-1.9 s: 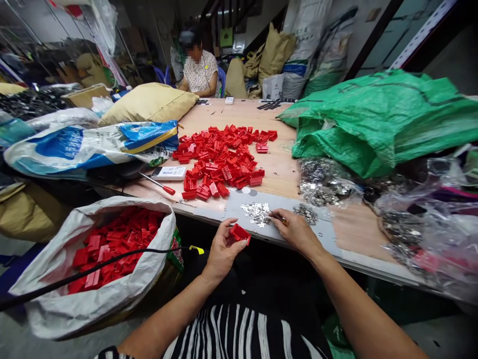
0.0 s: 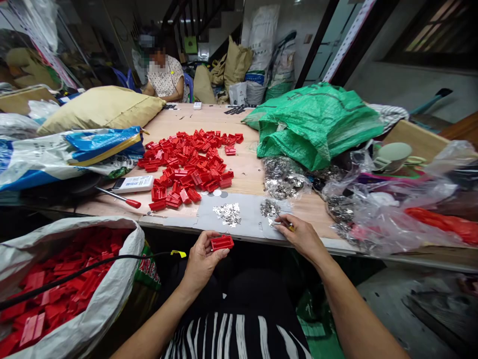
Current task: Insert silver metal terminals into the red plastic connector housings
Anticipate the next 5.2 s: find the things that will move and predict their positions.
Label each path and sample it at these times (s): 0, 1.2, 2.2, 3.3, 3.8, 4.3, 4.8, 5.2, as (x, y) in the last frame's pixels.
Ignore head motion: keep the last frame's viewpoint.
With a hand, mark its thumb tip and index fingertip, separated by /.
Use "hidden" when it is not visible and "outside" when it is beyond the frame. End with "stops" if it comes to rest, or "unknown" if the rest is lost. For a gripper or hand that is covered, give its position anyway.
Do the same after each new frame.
red plastic connector housing: (222, 242) (225, 246) (228, 253) (218, 244) (214, 242) (214, 239) (219, 238) (220, 234)
small yellow-handled screwdriver: (288, 225) (242, 242) (243, 237) (244, 227) (238, 220) (237, 229) (237, 243) (240, 232)
left hand: (229, 249)/(221, 237) (231, 249)/(230, 239) (233, 254)/(232, 245) (226, 251)/(220, 240) (220, 245)/(216, 235) (218, 240)/(214, 228) (220, 240)/(220, 222) (223, 239)/(220, 218)
right hand: (277, 225)/(275, 223) (236, 242)/(232, 244) (231, 244)/(240, 244) (236, 228)/(237, 229) (234, 222)/(235, 224) (228, 233)/(226, 231) (230, 245)/(225, 248) (234, 237)/(227, 231)

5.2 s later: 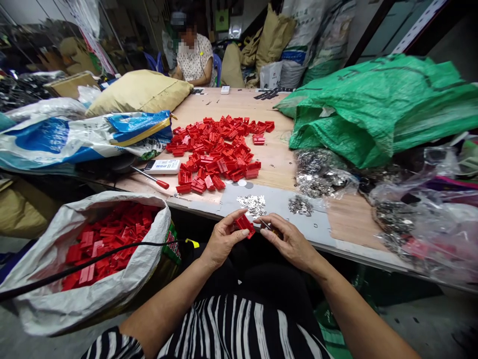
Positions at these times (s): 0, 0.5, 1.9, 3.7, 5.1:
red plastic connector housing: (246, 225) (241, 215) (243, 217) hidden hidden
small yellow-handled screwdriver: (268, 226) (263, 224) (258, 220) hidden hidden
left hand: (250, 231)/(247, 210) (246, 222)/(250, 208) (249, 223)/(250, 210) (205, 220)/(220, 219) (250, 234)/(249, 224)
right hand: (261, 230)/(253, 224) (258, 223)/(251, 220) (259, 222)/(251, 218) (180, 213)/(169, 197) (305, 215)/(297, 208)

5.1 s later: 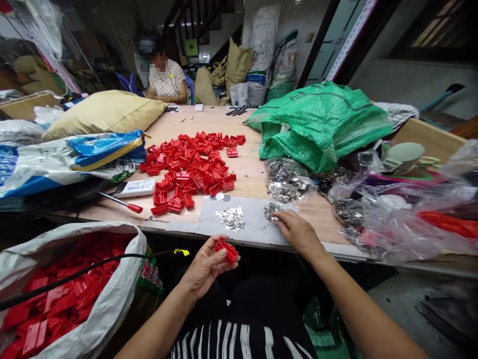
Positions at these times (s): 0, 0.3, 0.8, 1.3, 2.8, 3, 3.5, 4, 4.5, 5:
red plastic connector housing: (226, 250) (229, 252) (228, 252) (229, 250) (224, 245) (222, 245) (219, 241) (218, 241) (218, 241) (225, 252)
small yellow-handled screwdriver: hidden hidden (286, 222) hidden (240, 242) (239, 242) (238, 238) (238, 238) (244, 233) (240, 243)
left hand: (227, 249)/(227, 238) (230, 253)/(228, 240) (230, 253)/(227, 241) (232, 252)/(226, 239) (230, 251)/(226, 234) (228, 250)/(225, 235) (225, 245)/(221, 232) (222, 245)/(221, 233) (224, 246)/(220, 233) (232, 258)/(229, 243)
right hand: (277, 220)/(271, 215) (276, 219)/(270, 216) (279, 221)/(277, 223) (273, 220)/(273, 221) (237, 242)/(230, 244) (235, 243)/(230, 245) (229, 237)/(231, 242) (229, 235)/(234, 241) (232, 233)/(236, 236) (228, 249)/(237, 247)

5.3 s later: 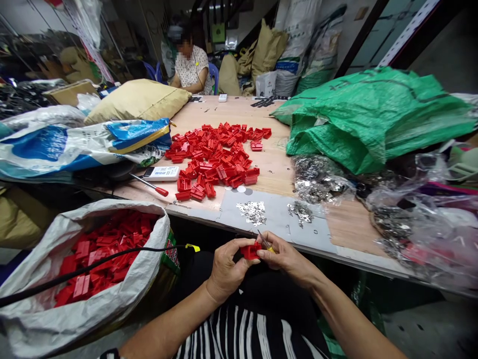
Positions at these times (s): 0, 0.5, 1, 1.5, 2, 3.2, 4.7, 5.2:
red plastic connector housing: (251, 251) (234, 233) (226, 228) (233, 224) (237, 227) (233, 219) (237, 238) (232, 228)
small yellow-handled screwdriver: (267, 244) (258, 221) (254, 222) (249, 222) (254, 221) (245, 227) (252, 237) (253, 236)
small silver metal terminal: hidden hidden hidden (238, 216) (246, 224) hidden hidden hidden
left hand: (258, 258)/(255, 242) (237, 238)/(230, 228) (233, 231)/(228, 221) (236, 230)/(236, 214) (238, 228)/(235, 212) (239, 225)/(241, 211) (232, 226)/(238, 229) (234, 227)/(227, 218)
right hand: (259, 249)/(260, 246) (249, 224)/(250, 223) (244, 213)/(243, 213) (237, 226)/(242, 224) (247, 222)/(251, 225) (248, 227)/(242, 227) (250, 245)/(238, 228) (255, 241)/(246, 227)

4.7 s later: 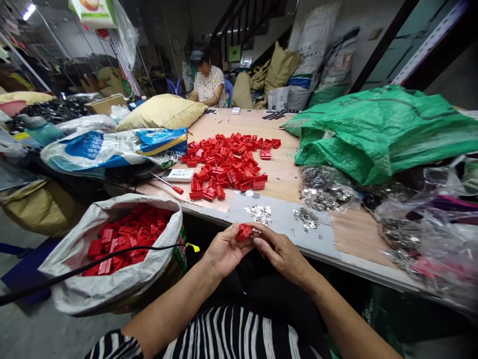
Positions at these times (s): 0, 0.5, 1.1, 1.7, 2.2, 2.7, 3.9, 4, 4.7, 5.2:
red plastic connector housing: (244, 232) (240, 224) (241, 220) (242, 219) (242, 219) (248, 231) (242, 230) (243, 232) (175, 214) hidden
left hand: (240, 222)/(245, 225) (242, 221)/(236, 215) (247, 227)/(249, 214) (247, 226)/(251, 214) (250, 228)/(249, 217) (243, 221)/(247, 222) (237, 222)/(242, 223) (236, 222)/(241, 224) unknown
right hand: (255, 238)/(245, 224) (261, 237)/(253, 225) (256, 229)/(250, 225) (255, 229)/(249, 228) (260, 226)/(254, 222) (259, 236)/(249, 222) (254, 229)/(244, 223) (253, 225)/(242, 224) (184, 223)/(180, 218) (199, 197)/(193, 192)

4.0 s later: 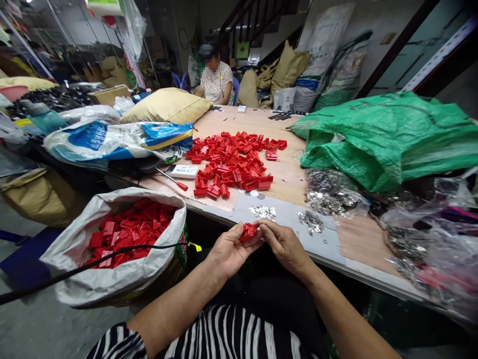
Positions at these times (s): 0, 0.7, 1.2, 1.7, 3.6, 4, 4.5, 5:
red plastic connector housing: (249, 232) (181, 211) hidden hidden hidden hidden hidden hidden
red plastic connector housing: hidden hidden hidden (207, 210) (251, 238) (247, 223) (246, 225) (248, 232)
small yellow-handled screwdriver: (261, 230) hidden hidden (216, 210) hidden (291, 226) (265, 227) (266, 230)
small silver metal terminal: hidden hidden hidden hidden hidden (278, 224) (256, 224) (256, 228)
right hand: (260, 226)/(249, 225) (190, 221)/(186, 216) (204, 195)/(198, 189) (211, 212)/(210, 213) unknown

